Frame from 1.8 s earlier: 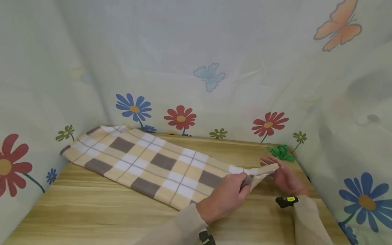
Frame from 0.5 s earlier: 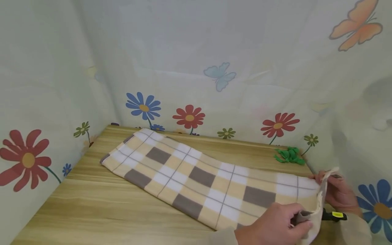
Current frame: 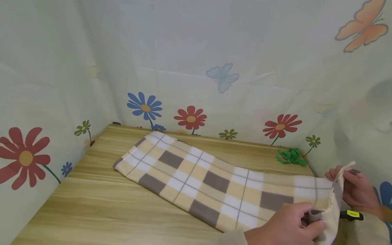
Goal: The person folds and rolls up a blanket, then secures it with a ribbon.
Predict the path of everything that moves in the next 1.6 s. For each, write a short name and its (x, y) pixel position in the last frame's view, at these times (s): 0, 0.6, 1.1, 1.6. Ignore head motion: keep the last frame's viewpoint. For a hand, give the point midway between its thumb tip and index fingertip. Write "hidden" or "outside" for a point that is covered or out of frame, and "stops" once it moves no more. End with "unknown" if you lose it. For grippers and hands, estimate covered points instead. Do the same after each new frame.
beige plaid blanket: (225, 189) (213, 187) (203, 170) (178, 168)
left hand: (313, 220) (245, 160) (175, 137) (135, 137)
right hand: (331, 170) (279, 127) (217, 107) (178, 108)

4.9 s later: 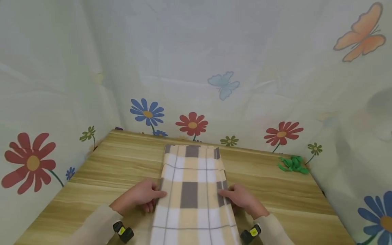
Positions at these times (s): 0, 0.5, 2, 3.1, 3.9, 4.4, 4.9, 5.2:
beige plaid blanket: (193, 193) (196, 190) (199, 191) (209, 193) (210, 186) stops
left hand: (160, 192) (164, 186) (169, 225) (170, 225) (173, 203) (174, 194) (180, 201) (188, 210)
right hand: (217, 192) (223, 187) (219, 234) (238, 238) (240, 217) (237, 207) (231, 204) (224, 218)

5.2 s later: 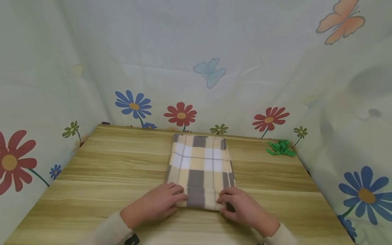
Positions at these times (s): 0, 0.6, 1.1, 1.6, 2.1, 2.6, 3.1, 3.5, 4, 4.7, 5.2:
left hand: (180, 200) (179, 199) (170, 194) (168, 176) (169, 172) (186, 188) (176, 180) (170, 179) (168, 172) (176, 169) (176, 173)
right hand: (215, 205) (215, 203) (222, 199) (224, 182) (224, 178) (203, 190) (215, 185) (219, 185) (223, 173) (215, 171) (211, 178)

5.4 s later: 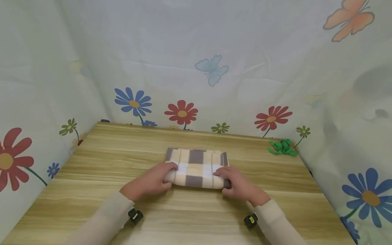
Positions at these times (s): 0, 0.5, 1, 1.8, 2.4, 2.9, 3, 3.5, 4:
beige plaid blanket: (197, 169) (196, 172) (195, 172) (196, 175) (190, 175) (193, 177) (195, 179) (197, 183) (196, 183)
left hand: (172, 174) (166, 164) (169, 171) (176, 175) (173, 171) (171, 169) (177, 171) (186, 173) (187, 171)
right hand: (215, 180) (218, 170) (213, 176) (207, 181) (198, 176) (194, 180) (193, 180) (197, 176) (197, 173)

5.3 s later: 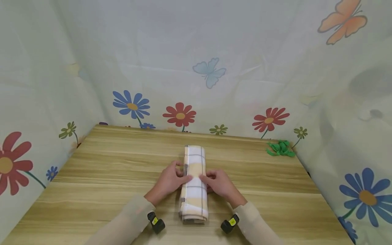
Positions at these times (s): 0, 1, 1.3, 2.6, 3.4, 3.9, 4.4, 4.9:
green ribbon: (281, 148) (281, 148) (281, 148) (269, 143) (259, 144) (246, 145) (234, 146) (228, 146)
left hand: (185, 170) (188, 176) (187, 177) (189, 174) (189, 173) (188, 173) (197, 158) (226, 156)
right hand: (196, 175) (244, 151) (263, 148) (266, 142) (245, 130) (229, 123) (223, 112) (231, 98)

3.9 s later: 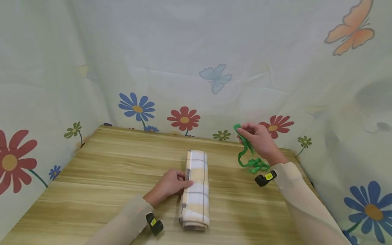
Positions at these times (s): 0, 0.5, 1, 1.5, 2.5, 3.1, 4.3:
green ribbon: (247, 157) (234, 158) (227, 157) (227, 161) (233, 182) (234, 166) (220, 135)
left hand: (188, 180) (197, 165) (228, 166) (220, 165) (224, 175) (218, 165) (166, 122)
right hand: (233, 131) (227, 120) (235, 106) (272, 116) (222, 157) (234, 164) (265, 149)

